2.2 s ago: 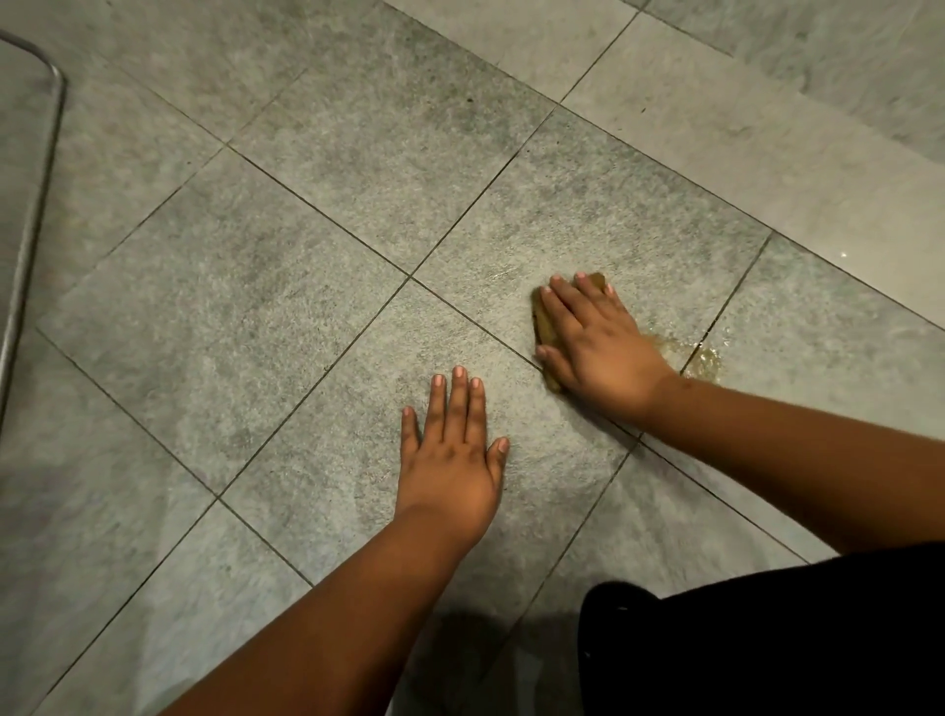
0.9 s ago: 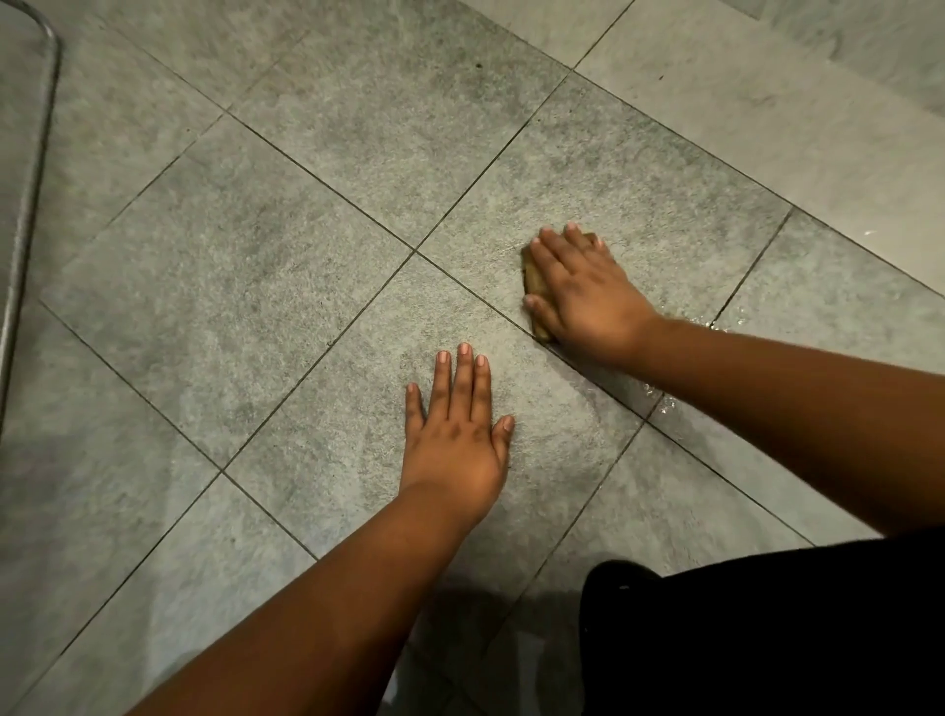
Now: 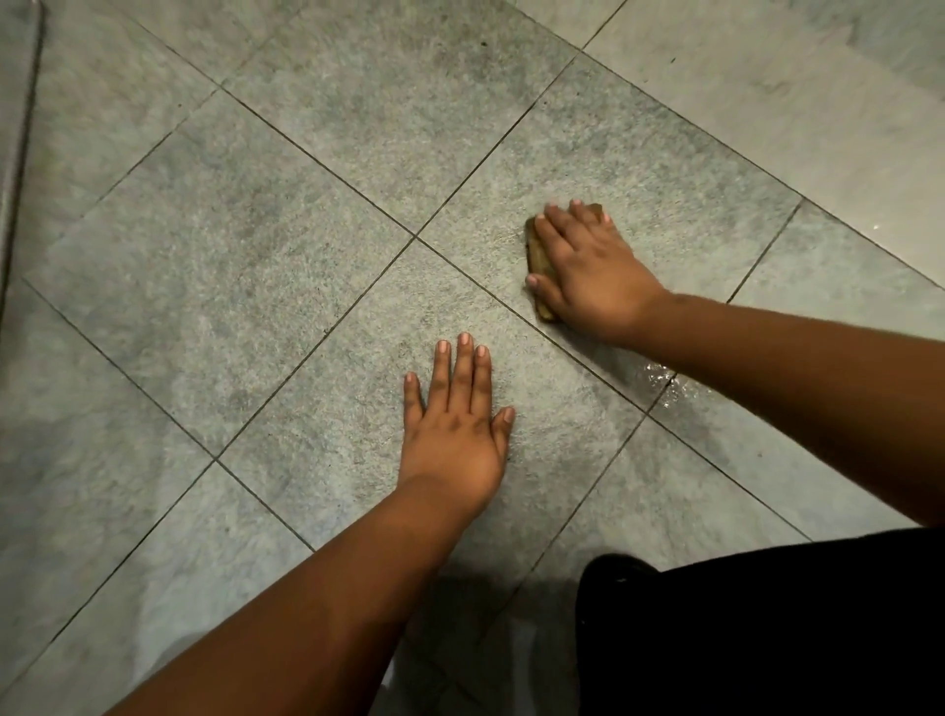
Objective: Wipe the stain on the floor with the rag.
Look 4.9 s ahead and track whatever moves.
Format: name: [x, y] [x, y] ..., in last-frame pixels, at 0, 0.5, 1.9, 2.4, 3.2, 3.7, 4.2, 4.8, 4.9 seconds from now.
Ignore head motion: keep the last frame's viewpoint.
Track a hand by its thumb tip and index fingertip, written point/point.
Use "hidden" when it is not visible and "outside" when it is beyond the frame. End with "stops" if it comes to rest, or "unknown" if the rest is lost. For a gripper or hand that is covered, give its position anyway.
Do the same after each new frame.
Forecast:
olive-brown rag: [565, 261] [557, 308] [631, 423] [673, 390] [715, 409] [703, 269] [734, 306] [705, 415] [706, 417]
left hand: [504, 401]/[474, 342] [503, 401]/[473, 342] [557, 403]/[532, 338] [560, 396]/[531, 330] [561, 398]/[532, 332] stops
right hand: [528, 274]/[542, 214] [525, 318]/[533, 263] [604, 447]/[598, 392] [635, 407]/[644, 347] [679, 422]/[688, 364] [674, 275]/[688, 224] [702, 312]/[714, 262] [685, 404]/[701, 343] [731, 371]/[765, 332]

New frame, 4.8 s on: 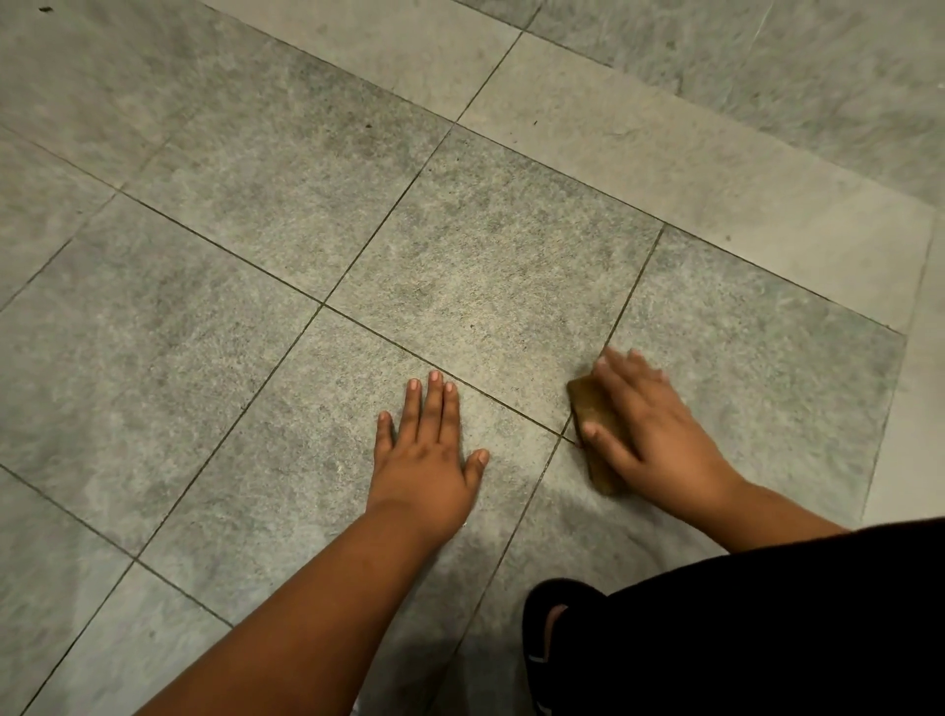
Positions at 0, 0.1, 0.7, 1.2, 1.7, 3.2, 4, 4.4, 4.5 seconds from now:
olive-brown rag: [608, 428] [614, 429] [611, 405] [584, 397] [593, 276] [581, 272] [580, 299] [545, 452] [548, 433]
left hand: [481, 439]/[444, 375] [478, 439]/[441, 375] [492, 446]/[450, 381] [491, 454]/[449, 388] [498, 426]/[465, 368] [481, 448]/[446, 383] stops
right hand: [586, 421]/[597, 361] [623, 383]/[649, 343] [611, 397]/[635, 367] [584, 438]/[594, 384] [555, 289]/[562, 241] [550, 282]/[551, 239] [554, 315]/[547, 271] [535, 497]/[514, 446] [541, 469]/[521, 422]

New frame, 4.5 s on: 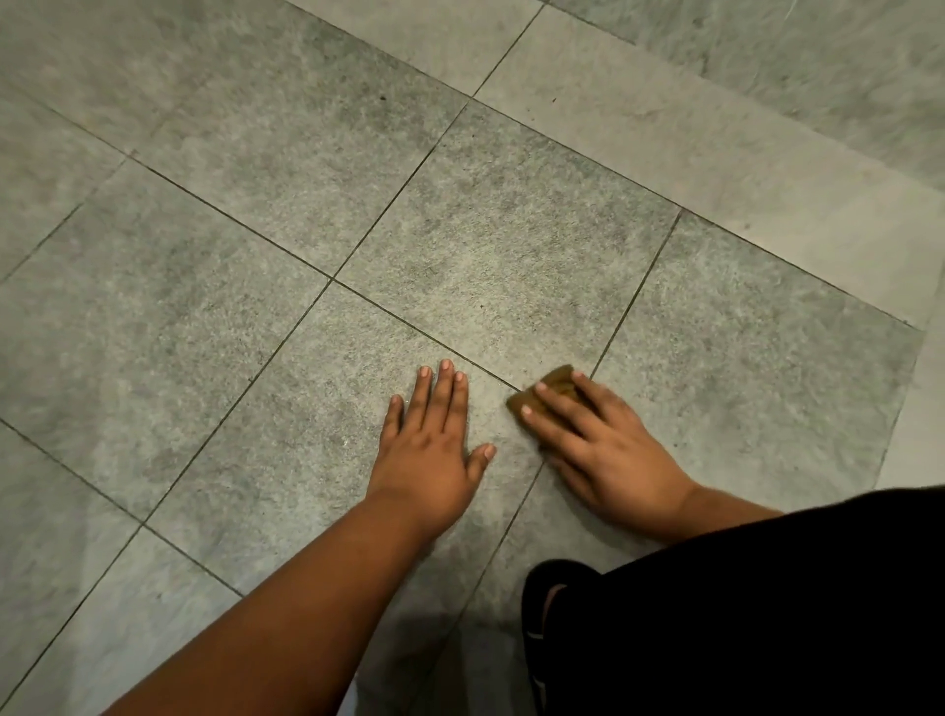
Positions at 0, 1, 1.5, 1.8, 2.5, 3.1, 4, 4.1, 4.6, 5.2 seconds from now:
olive-brown rag: [555, 416] [633, 295] [582, 398] [575, 256] [575, 293] [565, 328] [587, 307] [582, 323] [546, 444] [562, 346]
left hand: [488, 433]/[455, 366] [487, 439]/[455, 366] [487, 438]/[455, 367] [488, 438]/[456, 365] [484, 447]/[449, 373] [489, 484]/[423, 385] stops
right hand: [547, 452]/[528, 405] [608, 306]/[610, 257] [568, 431]/[549, 388] [548, 267]/[549, 222] [554, 320]/[543, 273] [548, 352]/[535, 314] [574, 322]/[563, 284] [570, 348]/[558, 308] [543, 424]/[522, 373] [532, 380]/[523, 328]

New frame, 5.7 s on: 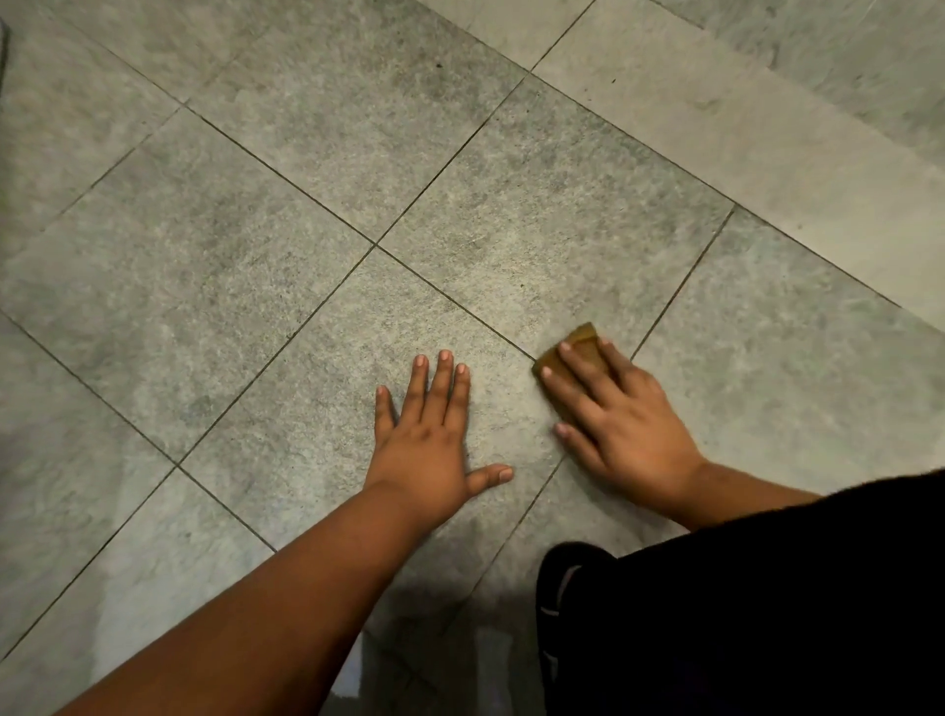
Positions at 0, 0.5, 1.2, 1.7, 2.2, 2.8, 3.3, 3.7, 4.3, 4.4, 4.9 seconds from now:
olive-brown rag: [583, 378] [620, 284] [613, 252] [528, 407] [523, 396] [455, 432] [452, 445] [445, 346] [470, 412] [473, 359] [472, 456]
left hand: [513, 462]/[458, 360] [513, 462]/[458, 360] [514, 463]/[458, 360] [487, 434]/[451, 348] [573, 434]/[543, 358] [528, 456]/[480, 393] [507, 483]/[481, 405] [508, 368]/[469, 301] [532, 439]/[496, 369] [537, 383]/[497, 312] [528, 495]/[501, 418]
right hand: [558, 421]/[549, 368] [590, 305]/[591, 263] [580, 272]/[587, 228] [549, 378]/[540, 337] [592, 365]/[603, 318] [582, 371]/[602, 316] stops

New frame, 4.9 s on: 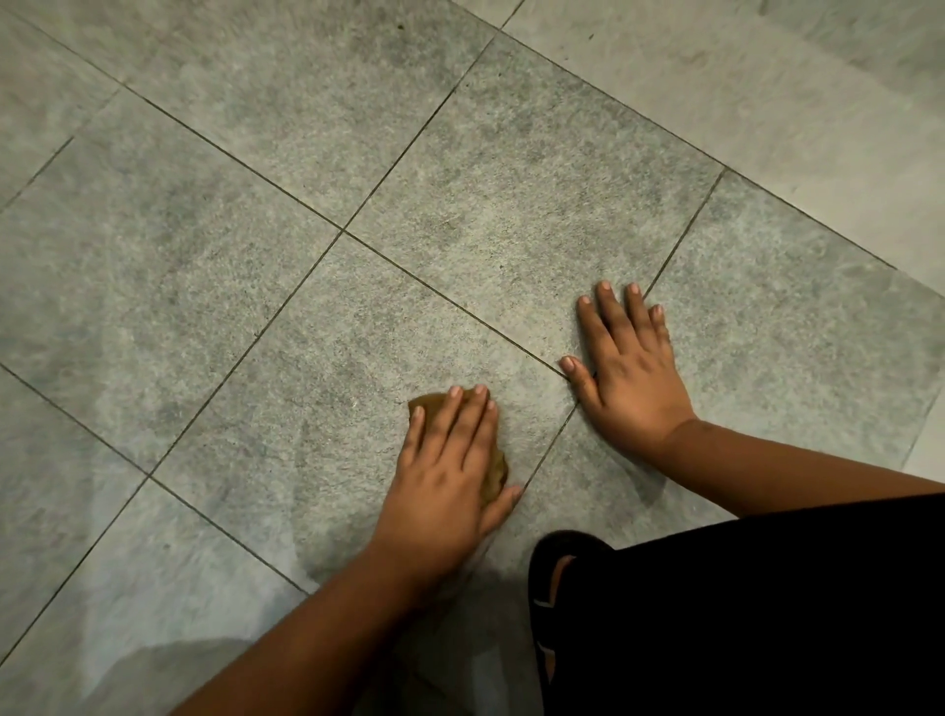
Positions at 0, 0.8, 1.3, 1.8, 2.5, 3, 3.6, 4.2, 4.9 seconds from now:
olive-brown rag: [458, 449] [488, 451] [487, 425] [684, 282] [719, 244] [700, 241] [616, 357] [576, 373] [580, 384]
left hand: [516, 486]/[486, 407] [504, 437]/[483, 365] [403, 404]/[377, 343] [453, 401]/[422, 338] [470, 383]/[442, 320] [521, 354]/[459, 279] [502, 360]/[458, 291] [526, 409]/[476, 327] [526, 410]/[478, 326]
right hand: [568, 356]/[585, 297] [568, 348]/[586, 295] [454, 472]/[450, 405] [635, 286]/[672, 236] [675, 249]/[684, 214] [668, 257]/[667, 214] [596, 391]/[580, 349] [554, 409]/[541, 366] [563, 418]/[551, 374]

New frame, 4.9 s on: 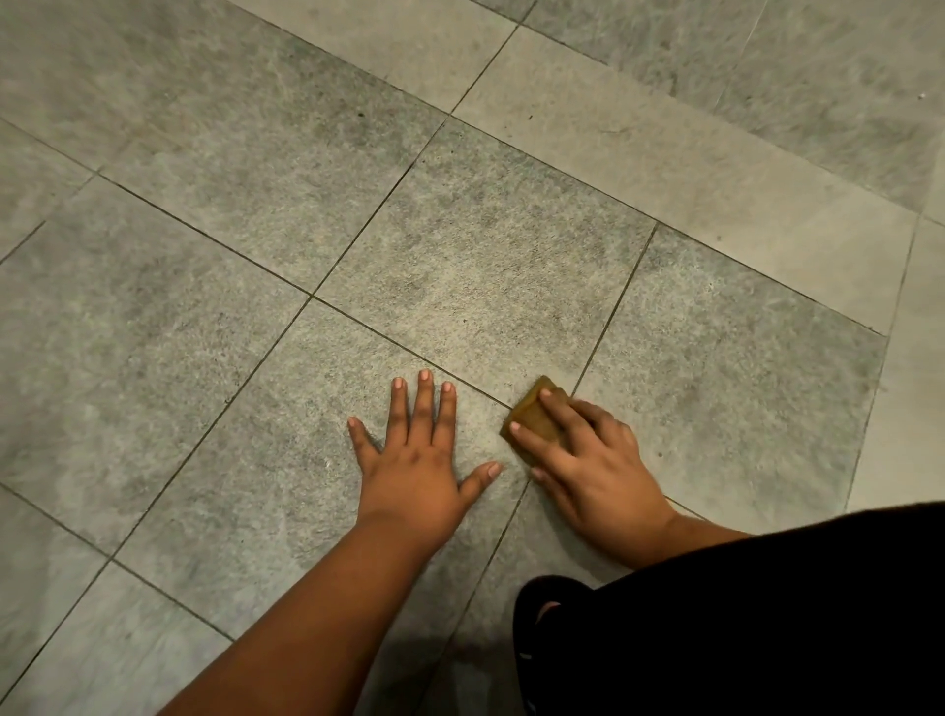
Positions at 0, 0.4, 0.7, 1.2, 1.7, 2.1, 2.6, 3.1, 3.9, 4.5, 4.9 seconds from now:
olive-brown rag: [546, 427] [625, 300] [499, 435] [514, 326] [489, 361] [449, 447] [506, 316] [448, 508] [464, 413] [493, 365] [508, 413]
left hand: [497, 456]/[445, 378] [481, 457]/[426, 379] [446, 468]/[378, 386] [415, 523]/[326, 423] [419, 525]/[328, 424] [417, 526]/[328, 423] [369, 485]/[303, 421] [431, 491]/[376, 435] [510, 453]/[473, 386] [538, 405]/[508, 330] [549, 453]/[521, 373]
right hand: [534, 462]/[519, 420] [605, 305]/[602, 271] [492, 473]/[467, 434] [495, 352]/[481, 316] [484, 394]/[458, 356] [445, 488]/[411, 447] [490, 335]/[481, 292] [488, 450]/[477, 401] [550, 416]/[561, 358] [551, 415]/[561, 359] [565, 403]/[562, 359]

